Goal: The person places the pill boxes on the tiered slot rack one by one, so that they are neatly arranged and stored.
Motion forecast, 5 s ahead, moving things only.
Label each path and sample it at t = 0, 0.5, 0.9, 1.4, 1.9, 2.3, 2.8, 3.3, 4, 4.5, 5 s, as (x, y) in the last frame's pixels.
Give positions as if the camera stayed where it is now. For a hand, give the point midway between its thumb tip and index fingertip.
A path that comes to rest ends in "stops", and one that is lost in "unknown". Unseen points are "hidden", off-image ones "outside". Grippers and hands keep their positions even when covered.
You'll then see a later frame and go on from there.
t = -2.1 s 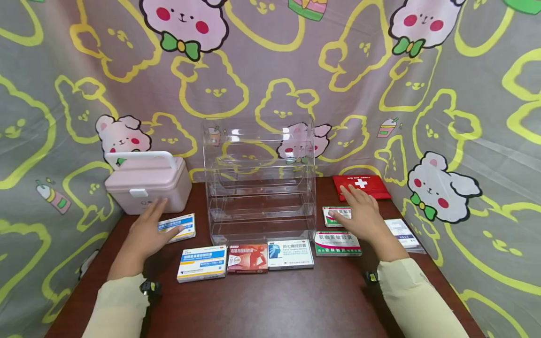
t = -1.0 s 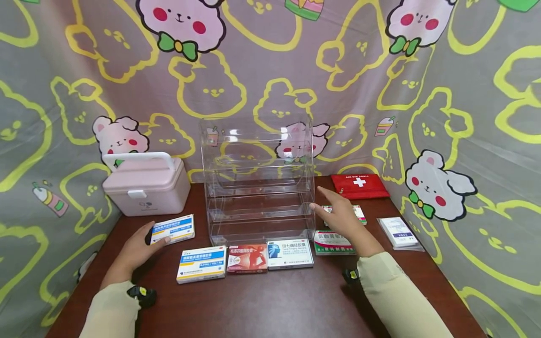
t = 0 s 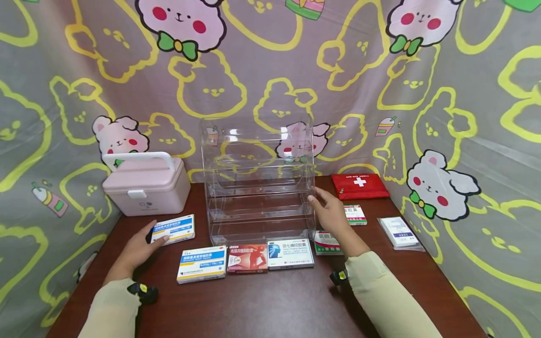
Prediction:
blue and white pill box: (174, 229) (173, 230) (172, 231) (170, 234) (171, 234) (166, 220) (172, 191) (197, 154) (229, 122) (239, 118) (254, 119)

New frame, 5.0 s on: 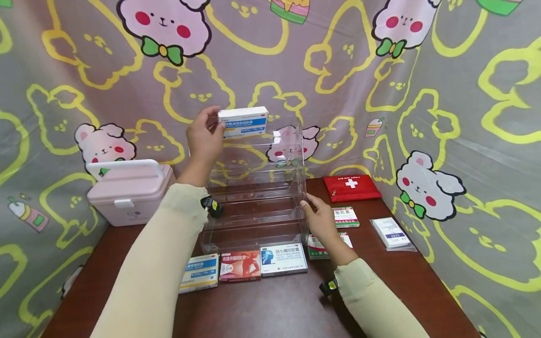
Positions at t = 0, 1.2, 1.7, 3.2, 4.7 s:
blue and white pill box: (243, 123) (267, 127) (275, 126) stops
left hand: (221, 115) (244, 117) (253, 117) (196, 229) (180, 274)

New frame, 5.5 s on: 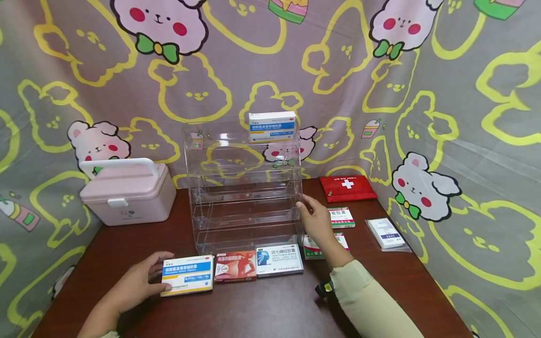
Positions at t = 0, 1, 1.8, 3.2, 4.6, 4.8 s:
blue and white pill box: (187, 275) (182, 263) (199, 159) (210, 110) (215, 129) (215, 128)
left hand: (172, 273) (161, 258) (175, 160) (188, 110) (194, 116) (191, 114)

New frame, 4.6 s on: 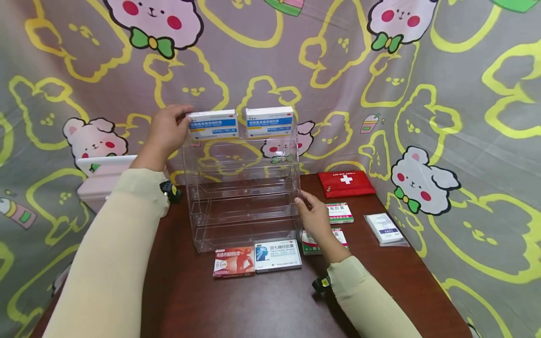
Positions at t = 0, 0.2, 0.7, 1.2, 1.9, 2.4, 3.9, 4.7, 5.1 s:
green, white and magenta pill box: (338, 213) (338, 213) (338, 213) (338, 213) (338, 213) (338, 213) (328, 212) (340, 173) (309, 157)
left hand: (190, 112) (187, 110) (175, 140) (188, 194) (193, 202) stops
right hand: (296, 195) (296, 195) (296, 196) (296, 195) (297, 196) (318, 200) (346, 206) (365, 176) (338, 155)

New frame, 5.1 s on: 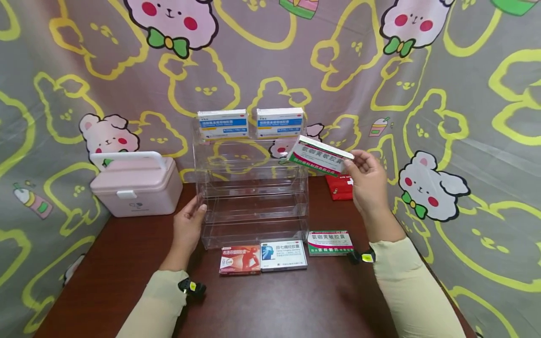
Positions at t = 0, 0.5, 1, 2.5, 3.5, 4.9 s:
green, white and magenta pill box: (320, 157) (267, 149) (249, 152) (226, 155) stops
right hand: (347, 156) (292, 142) (269, 145) (247, 144) (308, 191) (345, 239)

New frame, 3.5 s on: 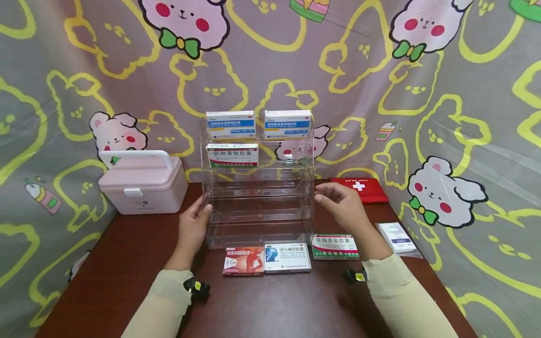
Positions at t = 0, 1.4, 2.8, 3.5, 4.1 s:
green, white and magenta pill box: (335, 247) (338, 240) (334, 164) (291, 132) (287, 145)
right hand: (315, 193) (350, 242) (359, 164) (316, 134) (306, 136)

